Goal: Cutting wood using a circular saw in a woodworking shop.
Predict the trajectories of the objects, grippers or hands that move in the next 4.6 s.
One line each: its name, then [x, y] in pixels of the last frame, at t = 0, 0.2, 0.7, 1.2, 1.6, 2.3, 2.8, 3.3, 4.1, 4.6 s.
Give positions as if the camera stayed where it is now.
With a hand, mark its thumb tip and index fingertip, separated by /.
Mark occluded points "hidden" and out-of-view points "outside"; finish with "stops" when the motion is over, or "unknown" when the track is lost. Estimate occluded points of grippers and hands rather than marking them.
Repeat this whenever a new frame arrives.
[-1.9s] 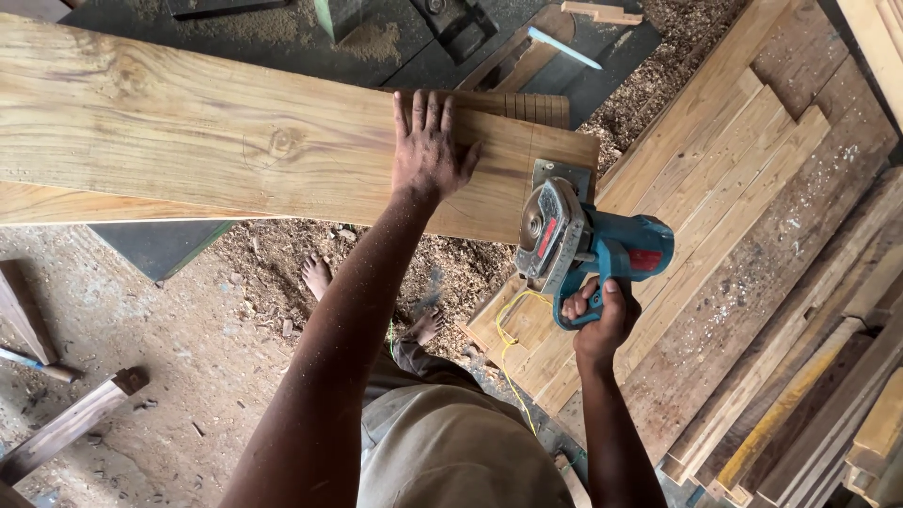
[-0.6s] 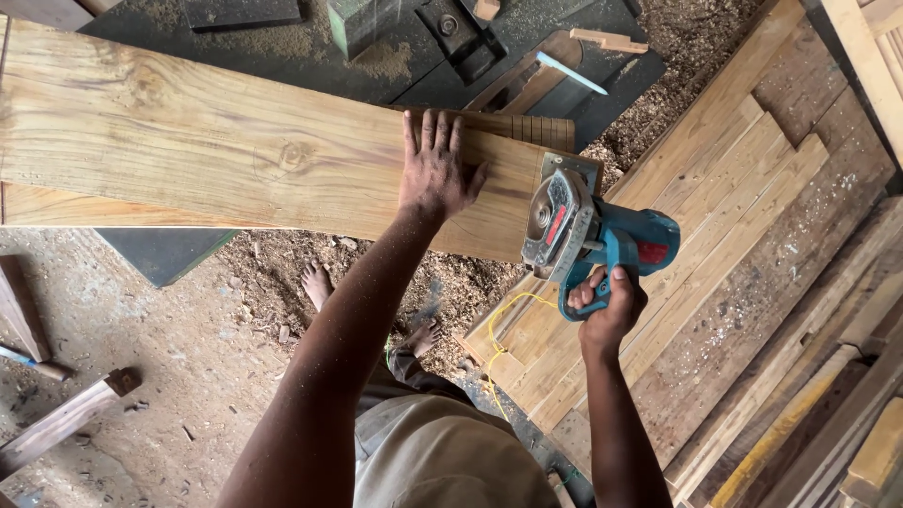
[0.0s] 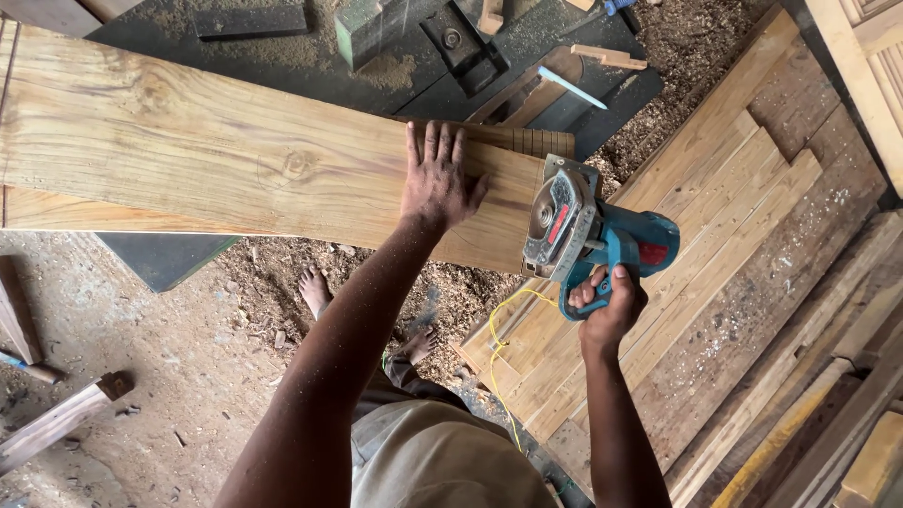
teal circular saw: [595, 236] [597, 232] [599, 219] [597, 210] [599, 206] [597, 192] [618, 193] [621, 187] [615, 206] [606, 182]
left hand: [488, 177]/[455, 125] [488, 176]/[455, 124] [488, 175]/[455, 124] [488, 174]/[454, 123] [488, 176]/[455, 124] [468, 174]/[437, 121] [452, 151]/[441, 115] [452, 149]/[444, 117] [474, 157]/[456, 116] [483, 148]/[463, 102]
right hand: [624, 269]/[602, 282] [625, 264]/[603, 277] [627, 250]/[604, 263] [627, 239]/[603, 254] [626, 234]/[600, 244] [591, 214]/[570, 227] [595, 213]/[579, 215] [594, 210]/[573, 218] [629, 218]/[607, 231] [644, 208]/[620, 220]

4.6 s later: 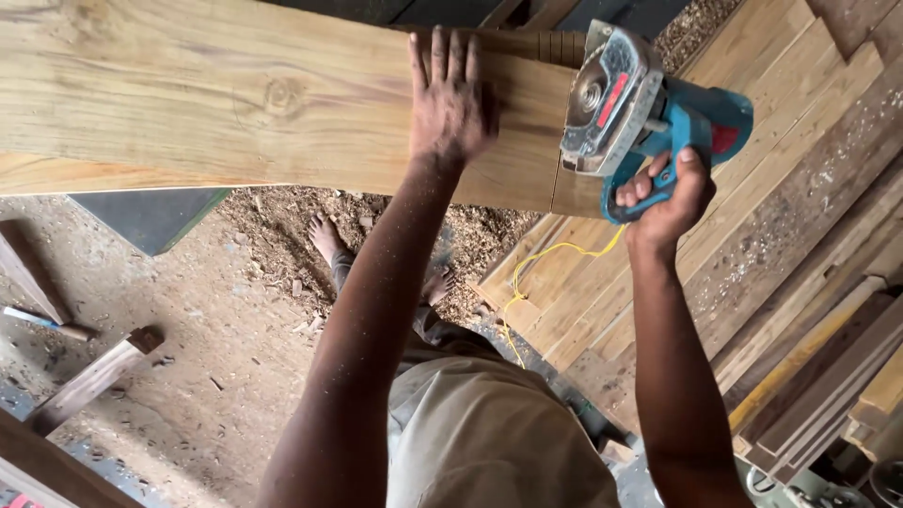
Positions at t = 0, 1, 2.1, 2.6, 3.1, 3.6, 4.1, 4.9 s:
teal circular saw: [646, 120] [656, 104] [631, 275] [626, 261] [628, 245] [629, 222] [641, 150] [636, 254]
left hand: [492, 88]/[464, 30] [496, 89]/[466, 34] [504, 92]/[480, 33] [503, 96]/[482, 37] [497, 96]/[478, 44] [500, 78]/[476, 43] [502, 79]/[481, 43] [509, 79]/[490, 36]
right hand: [694, 151]/[663, 167] [694, 134]/[657, 144] [657, 319]/[630, 316] [648, 308]/[623, 310] [650, 294]/[628, 297] [655, 265]/[634, 274] [671, 181]/[647, 197] [678, 289]/[645, 288]

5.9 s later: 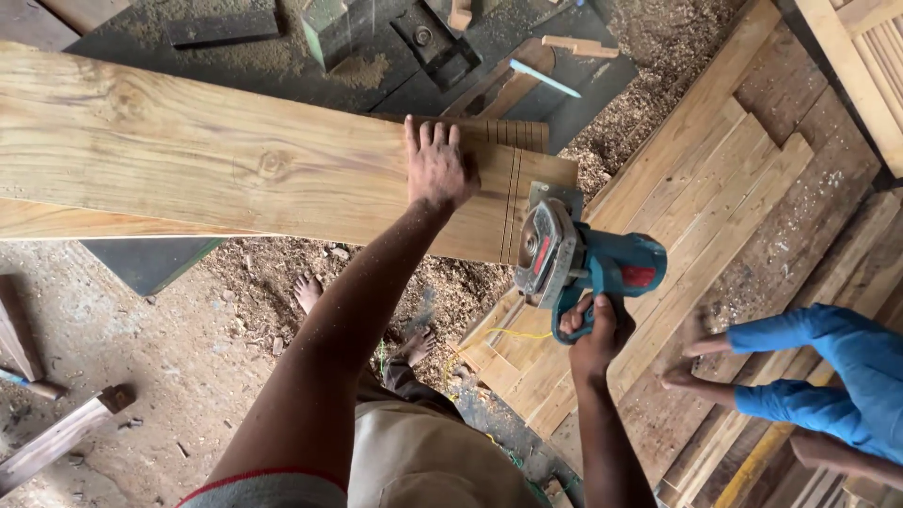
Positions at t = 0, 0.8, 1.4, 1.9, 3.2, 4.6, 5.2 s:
teal circular saw: [583, 260] [625, 174] [585, 321] [588, 280] [593, 325] [631, 141] [601, 317]
left hand: [469, 154]/[448, 129] [485, 195]/[461, 133] [485, 159]/[455, 121] [481, 161]/[455, 127] [480, 165]/[465, 131] [478, 156]/[465, 116] [483, 173]/[464, 119]
right hand: [602, 299]/[587, 308] [668, 181]/[634, 185] [602, 370]/[583, 367] [604, 320]/[589, 329] [616, 371]/[596, 369] [665, 153]/[637, 162] [618, 361]/[598, 362]

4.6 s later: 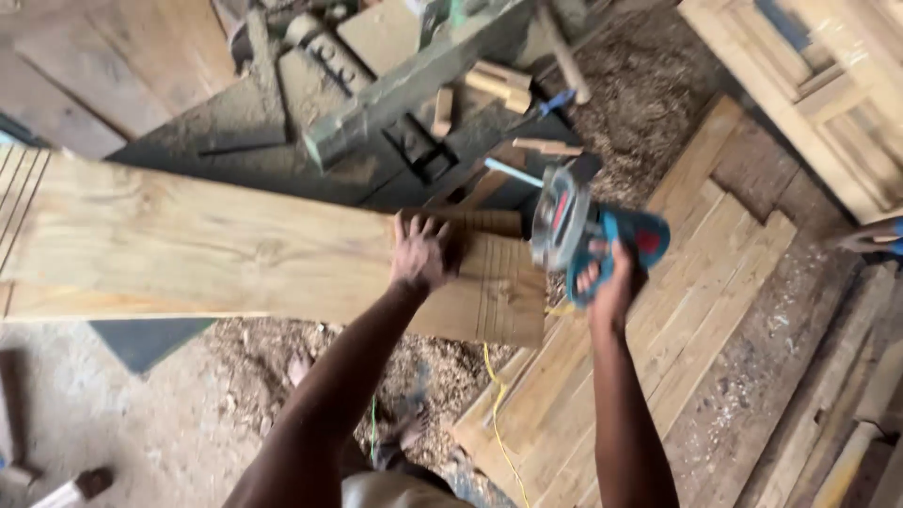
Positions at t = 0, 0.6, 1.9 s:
teal circular saw: [595, 234] [583, 403] [603, 350]
left hand: [458, 247]/[446, 211] [464, 261]/[445, 213] [470, 262]/[447, 214]
right hand: [627, 245]/[603, 252] [602, 451]/[584, 452] [642, 375]/[619, 380]

